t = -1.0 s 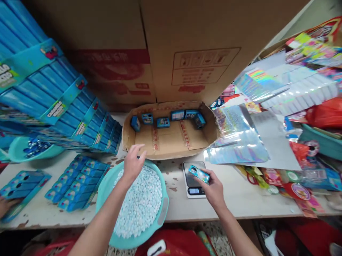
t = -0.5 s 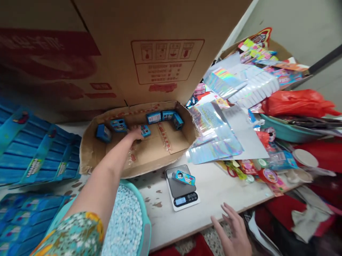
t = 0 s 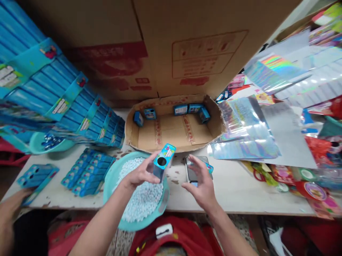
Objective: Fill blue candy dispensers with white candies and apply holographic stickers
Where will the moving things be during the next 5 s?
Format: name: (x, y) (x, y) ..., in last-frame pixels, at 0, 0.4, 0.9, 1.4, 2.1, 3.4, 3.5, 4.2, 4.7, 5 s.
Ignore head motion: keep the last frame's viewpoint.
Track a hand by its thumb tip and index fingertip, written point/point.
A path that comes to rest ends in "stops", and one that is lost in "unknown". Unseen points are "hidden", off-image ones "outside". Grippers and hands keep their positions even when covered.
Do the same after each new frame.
blue candy dispenser: (164, 159) (160, 201) (159, 192) (138, 191) (131, 194) (146, 182) (145, 181) (138, 186) (137, 184) (136, 183)
left hand: (162, 185)/(170, 158) (132, 181)/(128, 173) (139, 172)/(138, 174) (109, 181)/(114, 184) (102, 182)/(108, 189) (147, 173)/(147, 169) (146, 175)/(146, 172) (108, 177)/(112, 175) (107, 171)/(113, 173) (106, 170)/(113, 175)
right hand: (183, 183)/(193, 159) (154, 215)/(160, 197) (153, 200)/(158, 188) (132, 200)/(131, 189) (121, 204)/(123, 194) (137, 191)/(140, 179) (138, 190)/(140, 179) (128, 195)/(130, 185) (128, 193)/(128, 183) (126, 192)/(128, 181)

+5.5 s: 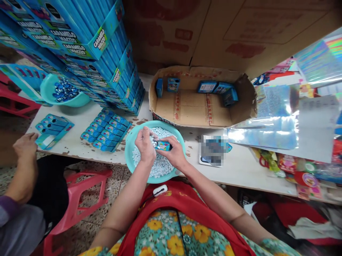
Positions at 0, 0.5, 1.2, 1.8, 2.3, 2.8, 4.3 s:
blue candy dispenser: (224, 146) (224, 146) (224, 146) (136, 128) (85, 143) stops
blue candy dispenser: (162, 146) (168, 147) (212, 176) (219, 146) (216, 144) (216, 144) (182, 150)
left hand: (143, 127)/(149, 135) (142, 127)/(148, 135) (206, 139)/(206, 136) (143, 130)/(134, 122) unknown
right hand: (157, 150)/(159, 142) (165, 152)/(167, 142) (218, 181)/(218, 172) (218, 146)/(225, 142) (239, 161)/(241, 161) (242, 160)/(240, 157) (182, 151)/(183, 147)

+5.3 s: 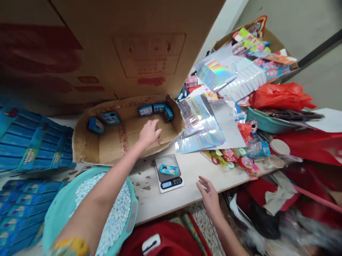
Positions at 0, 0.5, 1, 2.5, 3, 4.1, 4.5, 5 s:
blue candy dispenser: (169, 170) (169, 170) (169, 170) (169, 170) (172, 169) outside outside outside
blue candy dispenser: (168, 113) (167, 110) hidden (207, 190) (214, 195) (156, 183) (137, 196) (130, 196)
left hand: (159, 130)/(158, 122) (172, 116)/(172, 113) unknown
right hand: (198, 182)/(200, 177) (218, 217)/(219, 214) (220, 189)/(223, 181) (204, 191)/(206, 186) (212, 195)/(213, 190) (149, 186)/(151, 180) (123, 209)/(133, 192) (115, 208)/(125, 192)

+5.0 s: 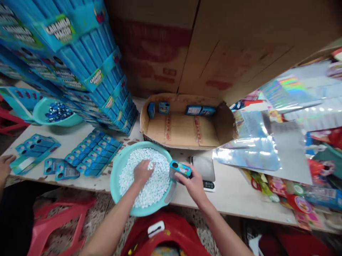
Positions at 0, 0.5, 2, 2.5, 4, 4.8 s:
blue candy dispenser: (180, 171) (158, 172) (153, 167) (167, 168) (154, 166) (151, 169)
left hand: (153, 163)/(152, 161) (142, 159)/(141, 161) (140, 149)/(142, 153) (158, 156)/(155, 153) (136, 148)/(138, 155) (137, 147)/(141, 158)
right hand: (177, 172)/(180, 165) (155, 178)/(156, 168) (147, 172)/(148, 163) (162, 173)/(166, 163) (148, 172)/(150, 164) (146, 173)/(148, 163)

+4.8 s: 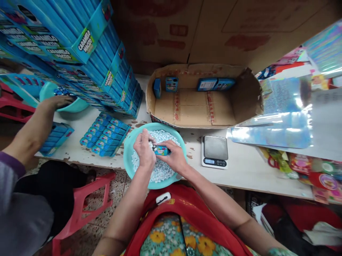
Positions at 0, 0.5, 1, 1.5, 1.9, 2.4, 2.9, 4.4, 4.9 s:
blue candy dispenser: (161, 150) (165, 148) (170, 143) (222, 143) stops
blue candy dispenser: (157, 87) (157, 87) (157, 87) (158, 85) (162, 87) (174, 145) (180, 151) (160, 150) (176, 154)
left hand: (145, 129)/(150, 139) (147, 127)/(153, 139) (151, 124)/(158, 136) (168, 91)/(163, 86) (169, 84)/(164, 81) (162, 143)/(158, 138) (167, 139)/(165, 141) (148, 128)/(150, 136) (160, 128)/(160, 132)
right hand: (157, 154)/(158, 145) (163, 152)/(165, 142) (171, 149)/(173, 139) (226, 142)/(229, 138) (235, 150)/(253, 143) (185, 148)/(191, 135) (185, 156)/(189, 147) (157, 153)/(160, 144) (175, 156)/(178, 146)

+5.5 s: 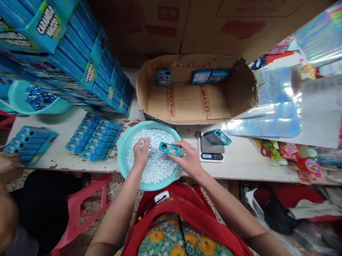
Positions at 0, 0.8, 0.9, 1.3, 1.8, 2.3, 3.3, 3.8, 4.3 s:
blue candy dispenser: (171, 149) (161, 152) (161, 152) (161, 150) (161, 152) (215, 167) (264, 169) (264, 170) (267, 169)
left hand: (150, 139)/(150, 143) (140, 130)/(144, 139) (141, 130)/(145, 138) (142, 130)/(145, 138) (134, 128)/(138, 137) (169, 147)/(166, 147) (229, 131)/(230, 132) (238, 132)/(237, 131) (175, 145)/(173, 141)
right hand: (169, 154)/(171, 146) (157, 157)/(158, 147) (157, 156)/(159, 147) (158, 155)/(160, 145) (158, 159)/(159, 148) (215, 174)/(217, 163) (265, 172)/(264, 167) (265, 174)/(264, 168) (268, 173)/(268, 167)

